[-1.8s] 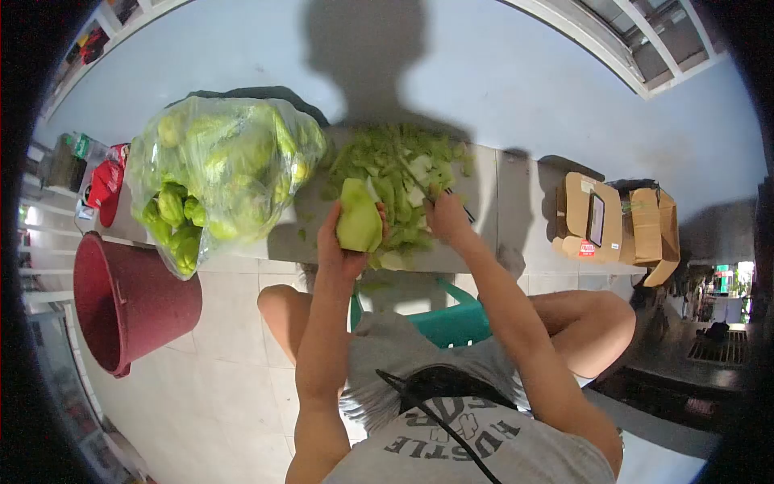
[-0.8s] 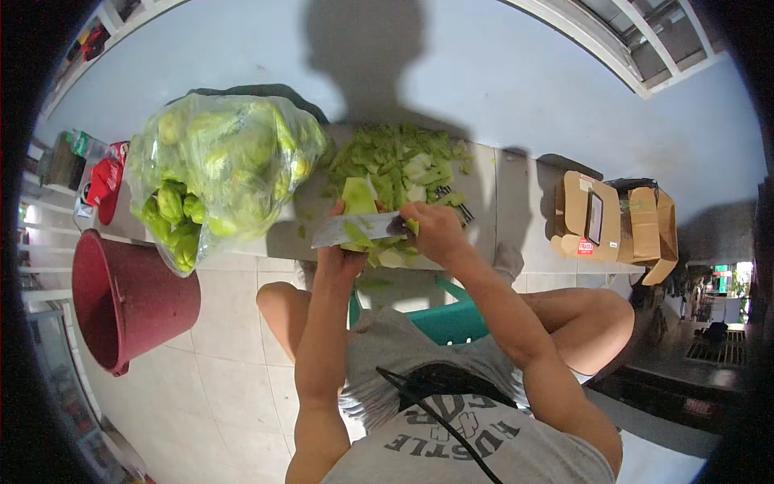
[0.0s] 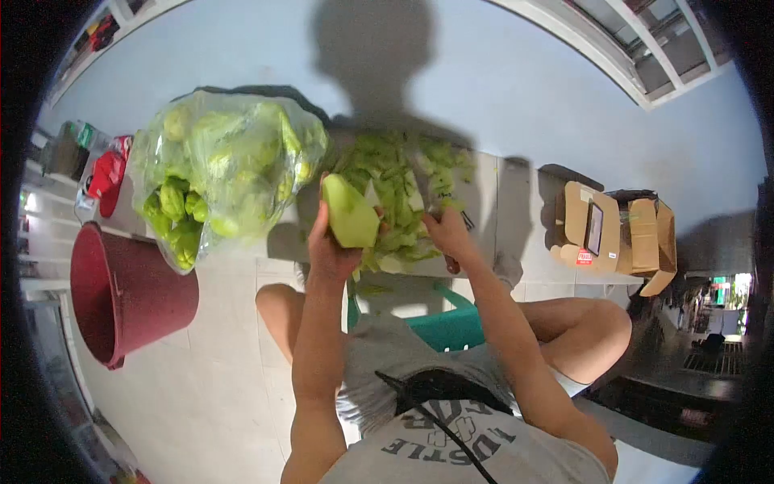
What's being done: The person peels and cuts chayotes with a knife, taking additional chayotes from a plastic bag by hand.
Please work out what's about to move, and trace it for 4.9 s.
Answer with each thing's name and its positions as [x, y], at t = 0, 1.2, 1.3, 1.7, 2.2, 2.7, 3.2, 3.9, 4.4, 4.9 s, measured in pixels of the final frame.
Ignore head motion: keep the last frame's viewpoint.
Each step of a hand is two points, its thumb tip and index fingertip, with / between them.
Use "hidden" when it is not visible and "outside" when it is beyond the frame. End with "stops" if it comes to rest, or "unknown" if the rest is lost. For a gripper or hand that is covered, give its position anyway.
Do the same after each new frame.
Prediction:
large knife with reddish-brown handle: [426, 212] [422, 204] [425, 204] [422, 202] [436, 215] [448, 214] [429, 200] [390, 215] [392, 212] [394, 207]
peeled chayote: [350, 213] [364, 199] [364, 190] [352, 177] [352, 177] [353, 173] [348, 181] [366, 202] [374, 207] [373, 213]
left hand: [314, 202]/[346, 185] [366, 199]/[346, 185] [369, 202]/[347, 181] [422, 239]/[448, 215] [389, 210]/[403, 177] [352, 192]/[353, 159] [329, 165]/[344, 164] [350, 177]/[365, 180] [357, 179]/[374, 182] [358, 184]/[365, 187]
right hand: [423, 214]/[435, 223] [430, 244]/[440, 228] [432, 242]/[443, 227] [431, 240]/[440, 226] [448, 248]/[459, 234] [461, 230]/[469, 220] [435, 243]/[443, 228] [404, 257]/[409, 240] [401, 247]/[406, 233] [407, 251]/[414, 246]

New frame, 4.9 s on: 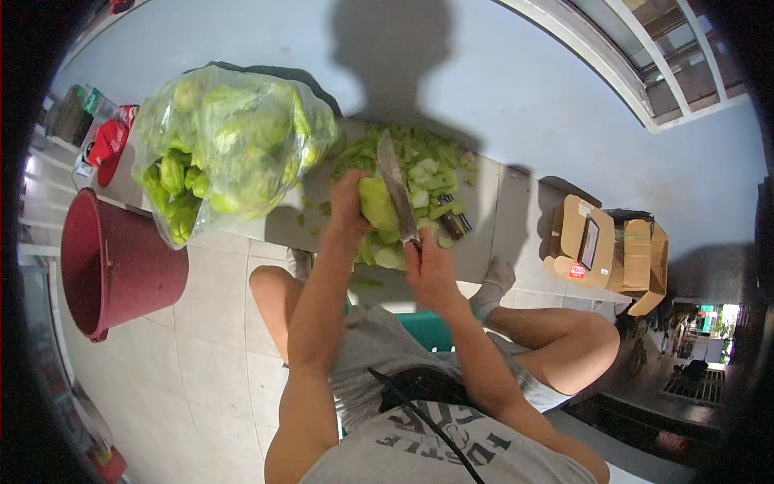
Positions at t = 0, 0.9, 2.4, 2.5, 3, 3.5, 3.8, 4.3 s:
large knife with reddish-brown handle: [399, 200] [404, 173] [379, 198] [378, 200] [384, 195] [463, 164] [448, 181] [408, 208]
peeled chayote: [379, 203] [409, 200] [413, 209] [413, 211] [405, 173] [409, 172] [385, 186] [371, 181]
left hand: [365, 174]/[371, 178] [381, 184]/[392, 185] [381, 182]/[399, 174] [381, 182]/[398, 176] [351, 157]/[379, 149] [392, 174]/[394, 160] [374, 178]/[390, 174] [342, 161]/[375, 160]
right hand: [408, 245]/[415, 241] [420, 235]/[421, 229] [399, 243]/[402, 248] [396, 244]/[399, 246] [397, 205]/[397, 209] [451, 184]/[454, 186] [440, 207]/[441, 210] [414, 240]/[414, 241]

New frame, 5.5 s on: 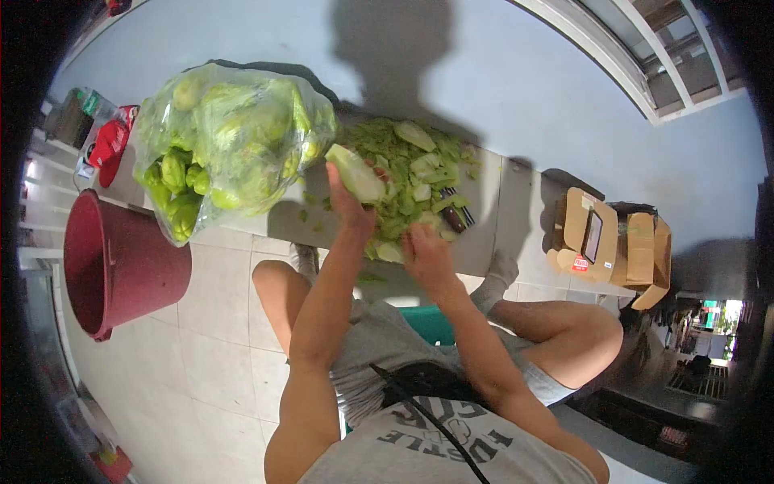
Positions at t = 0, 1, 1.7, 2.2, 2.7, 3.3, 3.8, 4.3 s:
large knife with reddish-brown handle: [408, 227] [356, 204] [356, 190] [381, 179] [406, 199] [401, 180] [443, 180] [461, 199]
peeled chayote: [356, 174] [344, 175] [345, 171] [345, 169] [361, 173] [361, 169] [366, 183] [151, 289]
left hand: [331, 163]/[361, 157] [325, 174]/[337, 166] [328, 168]/[341, 163] [323, 163]/[344, 152] [332, 156]/[362, 147] [343, 162]/[350, 156] [359, 178]/[365, 166] [140, 292]/[141, 276]
right hand: [405, 238]/[411, 235] [393, 242]/[394, 235] [381, 223]/[382, 214] [391, 218]/[396, 220] [409, 232]/[414, 246] [401, 217]/[406, 231] [435, 212]/[435, 219] [449, 218]/[452, 225]

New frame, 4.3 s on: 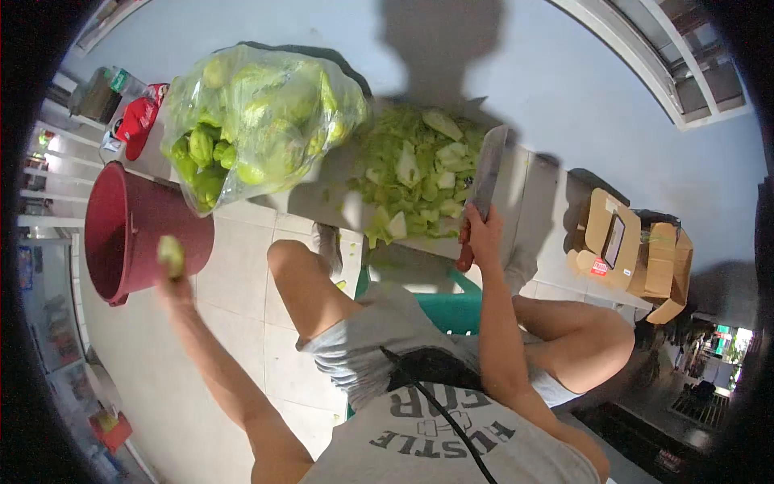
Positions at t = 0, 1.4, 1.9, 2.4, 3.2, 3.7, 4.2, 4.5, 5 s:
large knife with reddish-brown handle: [483, 188] [497, 182] [439, 186] [436, 189] [445, 177] [437, 173] [433, 202] [382, 200] [384, 190]
peeled chayote half: [443, 125] [448, 108] [402, 144] [391, 157] [419, 170] [410, 169] [380, 165] [365, 163] [371, 164]
left hand: [159, 258]/[161, 243] [436, 100]/[438, 99] [378, 128]/[408, 125] [373, 138]/[406, 138] [398, 152]/[420, 153] [391, 149]/[417, 150] [354, 149]/[389, 144] [333, 153]/[367, 144] [344, 155]/[375, 147]
right hand: [470, 206]/[472, 213] [481, 202]/[482, 205] [439, 218]/[440, 218] [430, 222]/[433, 232] [432, 210]/[431, 218] [427, 206]/[426, 218] [427, 220]/[432, 216] [415, 237]/[416, 229] [413, 230]/[415, 220]

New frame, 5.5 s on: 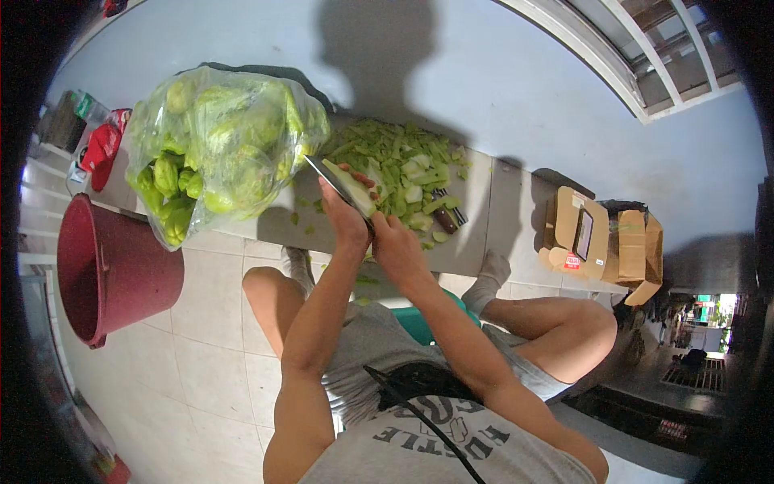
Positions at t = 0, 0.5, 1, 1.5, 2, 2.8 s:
large knife with reddish-brown handle: [347, 197] [359, 187] [388, 165] [358, 202] [357, 191] [407, 190]
peeled chayote half: [352, 188] [340, 178] [361, 185] [346, 177] [338, 174] [345, 175]
left hand: [320, 178]/[347, 169] [324, 170]/[350, 161] [338, 163]/[363, 162] [318, 167]/[348, 157] [319, 170]/[338, 161] [322, 159]/[346, 149]
right hand: [379, 235]/[379, 225] [379, 222]/[379, 212] [403, 202]/[407, 198] [394, 240]/[395, 230] [379, 229]/[382, 220] [404, 218]/[408, 227]

